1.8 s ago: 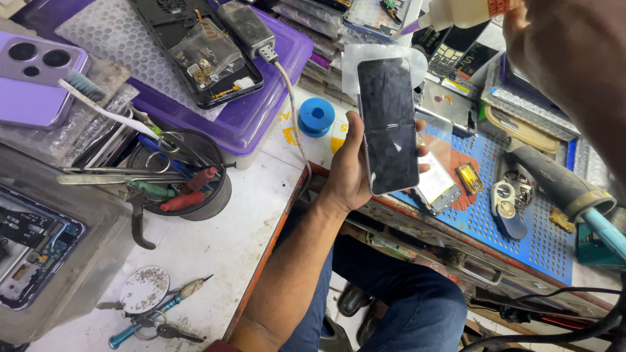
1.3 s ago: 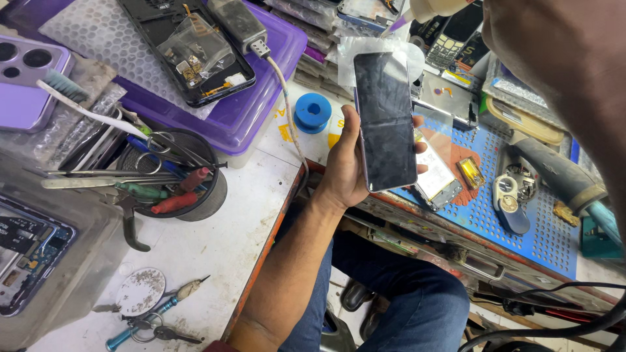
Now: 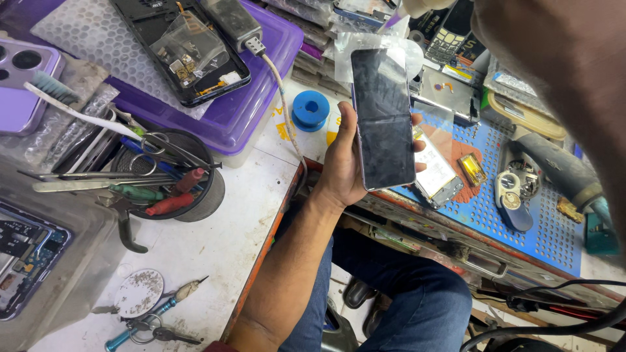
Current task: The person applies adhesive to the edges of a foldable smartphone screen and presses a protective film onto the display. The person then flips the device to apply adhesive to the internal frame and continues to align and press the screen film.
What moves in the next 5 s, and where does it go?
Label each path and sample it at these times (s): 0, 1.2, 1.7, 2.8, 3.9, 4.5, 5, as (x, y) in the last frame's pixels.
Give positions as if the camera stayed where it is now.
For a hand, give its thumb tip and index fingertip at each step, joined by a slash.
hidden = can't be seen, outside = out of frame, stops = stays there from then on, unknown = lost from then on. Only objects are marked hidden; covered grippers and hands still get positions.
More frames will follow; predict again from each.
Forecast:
foldable smartphone with black screen: (382, 118) (383, 118) (386, 120) (396, 126) (394, 124) (393, 125) (399, 129)
white squeeze bottle with purple nozzle: (430, 4) (475, 8) (212, 269) (192, 266) stops
clear plastic film: (378, 49) (380, 48) (388, 52) (407, 58) (414, 60) (412, 59) (421, 63)
left hand: (340, 106)/(403, 104) (338, 106)/(405, 104) (340, 109)/(404, 110) (352, 106)/(415, 116) (348, 105)/(413, 115) (347, 106)/(413, 110) (353, 109)/(420, 116)
right hand: (477, 56)/(501, 17) (467, 44)/(503, 10) (211, 299)/(214, 237) (467, 46)/(473, 38) (454, 76)/(458, 56) (455, 75)/(456, 57) (458, 67)/(453, 40)

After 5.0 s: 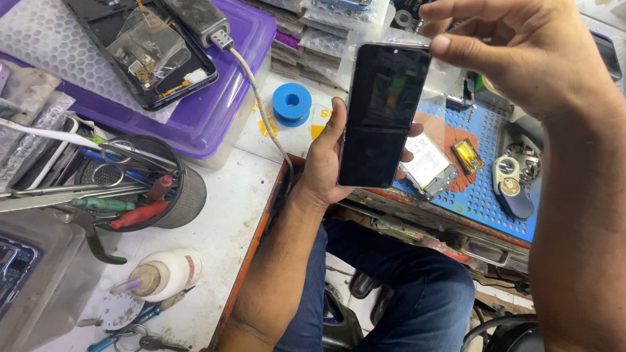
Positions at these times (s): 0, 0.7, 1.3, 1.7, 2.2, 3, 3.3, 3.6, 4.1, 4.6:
foldable smartphone with black screen: (380, 117) (389, 125) (387, 128) (389, 130) (399, 135) (396, 139) (399, 138) (397, 139) (397, 140) (401, 142)
clear plastic film: (396, 45) (374, 73) (362, 80) (373, 78) (400, 74) (378, 94) (383, 89) (390, 87) (377, 95) (389, 95)
left hand: (331, 99)/(402, 103) (348, 105)/(408, 115) (350, 103)/(409, 113) (353, 106)/(410, 118) (362, 111)/(420, 129) (362, 110)/(416, 125) (363, 111)/(417, 126) (363, 112)/(419, 127) (365, 112)/(415, 129) (367, 114)/(421, 130)
right hand: (435, 47)/(429, 17) (366, 45)/(363, 40) (348, 62)/(345, 50) (371, 64)/(363, 50) (392, 81)/(378, 70) (375, 91)/(364, 77) (388, 81)/(376, 68) (392, 83)/(378, 71) (380, 92)/(370, 79) (397, 94)/(387, 78)

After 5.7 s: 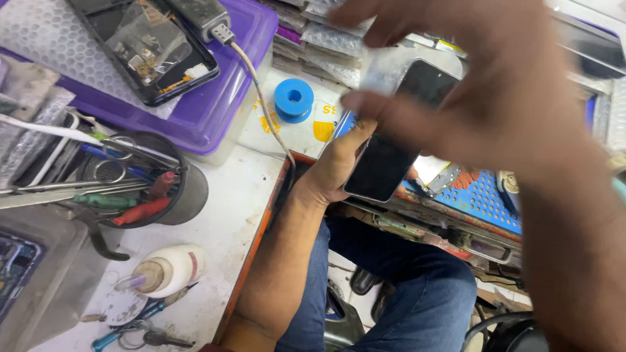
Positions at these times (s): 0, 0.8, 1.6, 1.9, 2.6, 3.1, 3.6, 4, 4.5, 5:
white squeeze bottle with purple nozzle: (170, 269) (179, 274) outside (471, 2) (477, 3) (484, 5) (462, 2) (460, 3) (461, 2) (507, 1)
clear plastic film: (406, 64) (397, 53) (404, 57) (400, 56) (402, 56) (401, 56) (401, 55) (400, 55) (401, 54) (395, 53)
left hand: (371, 107)/(412, 111) (366, 97)/(418, 114) (371, 94)/(418, 116) (369, 94)/(418, 113) (369, 94)/(417, 114) (368, 94)/(416, 112) (365, 94)/(417, 115) (363, 94)/(416, 114) stops
right hand: (328, 135)/(322, 65) (185, 300)/(190, 221) (516, 4)/outside (506, 4)/outside (511, 20)/(503, 12) (509, 26)/(507, 15) (499, 14)/outside (496, 17)/outside (490, 17)/outside (473, 38)/outside

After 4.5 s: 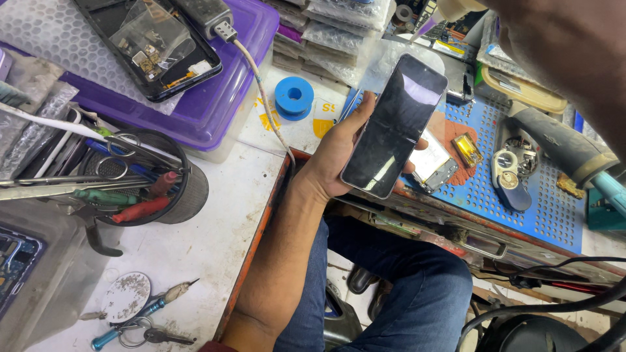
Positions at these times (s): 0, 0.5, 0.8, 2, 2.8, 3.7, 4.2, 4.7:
foldable smartphone with black screen: (394, 126) (392, 125) (386, 119) (372, 114) (381, 121) (368, 136) stops
white squeeze bottle with purple nozzle: (460, 6) (504, 4) (234, 233) (198, 244) stops
clear plastic film: (402, 56) (396, 55) (380, 51) (372, 162) (398, 189) (401, 197) stops
left hand: (365, 94)/(417, 115) (361, 94)/(415, 112) (353, 95)/(408, 107) (393, 156)/(349, 83) (419, 146)/(348, 100) (312, 86)/(355, 54) (314, 89)/(354, 61) (316, 91)/(357, 66)
right hand: (488, 21)/outside (472, 40)/(506, 3) (236, 273)/(246, 195) (443, 206)/(388, 189) (409, 191)/(392, 169) (421, 192)/(407, 166) (413, 177)/(412, 167) (414, 170)/(415, 166)

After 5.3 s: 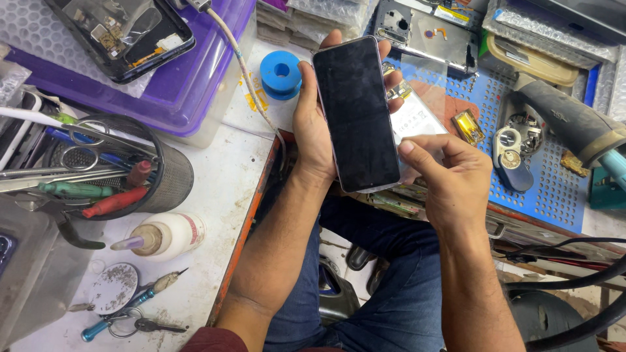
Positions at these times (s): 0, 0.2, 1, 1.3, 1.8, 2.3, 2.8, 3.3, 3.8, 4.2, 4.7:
clear plastic film: (396, 177) (395, 178) (403, 173) (403, 173) (395, 187) (405, 172) (401, 177) (396, 180) (402, 172) (400, 176) (406, 160)
right hand: (405, 148)/(407, 146) (401, 153)/(405, 151) (411, 144)/(415, 143) (411, 146)/(415, 145) (407, 158)/(412, 154) (414, 143)/(418, 143) (407, 151)/(414, 142) (405, 145)/(409, 138) (406, 140)/(411, 135) (405, 145)/(412, 140) (408, 130)/(414, 128)

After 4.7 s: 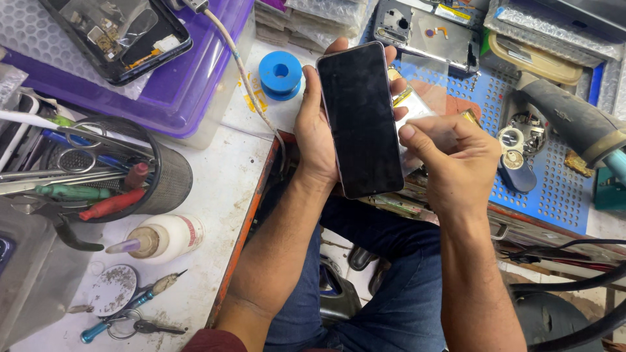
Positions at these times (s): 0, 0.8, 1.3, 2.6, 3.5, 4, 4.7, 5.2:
foldable smartphone with black screen: (361, 119) (359, 115) (359, 117) (364, 107) (366, 111) (368, 112) (354, 105) (387, 91)
clear plastic film: (408, 160) (402, 183) (389, 189) (396, 179) (399, 179) (398, 183) (402, 172) (449, 117)
left hand: (300, 70)/(346, 44) (295, 69)/(338, 41) (294, 69)/(335, 41) (286, 74)/(324, 37) (291, 75)/(330, 40) (294, 73)/(334, 43) (278, 82)/(309, 47) (289, 90)/(316, 63)
right hand: (410, 130)/(417, 128) (424, 170)/(421, 160) (416, 176)/(412, 168) (442, 144)/(441, 138) (437, 136)/(435, 128) (435, 139)/(430, 137) (452, 146)/(442, 127) (433, 161)/(453, 116)

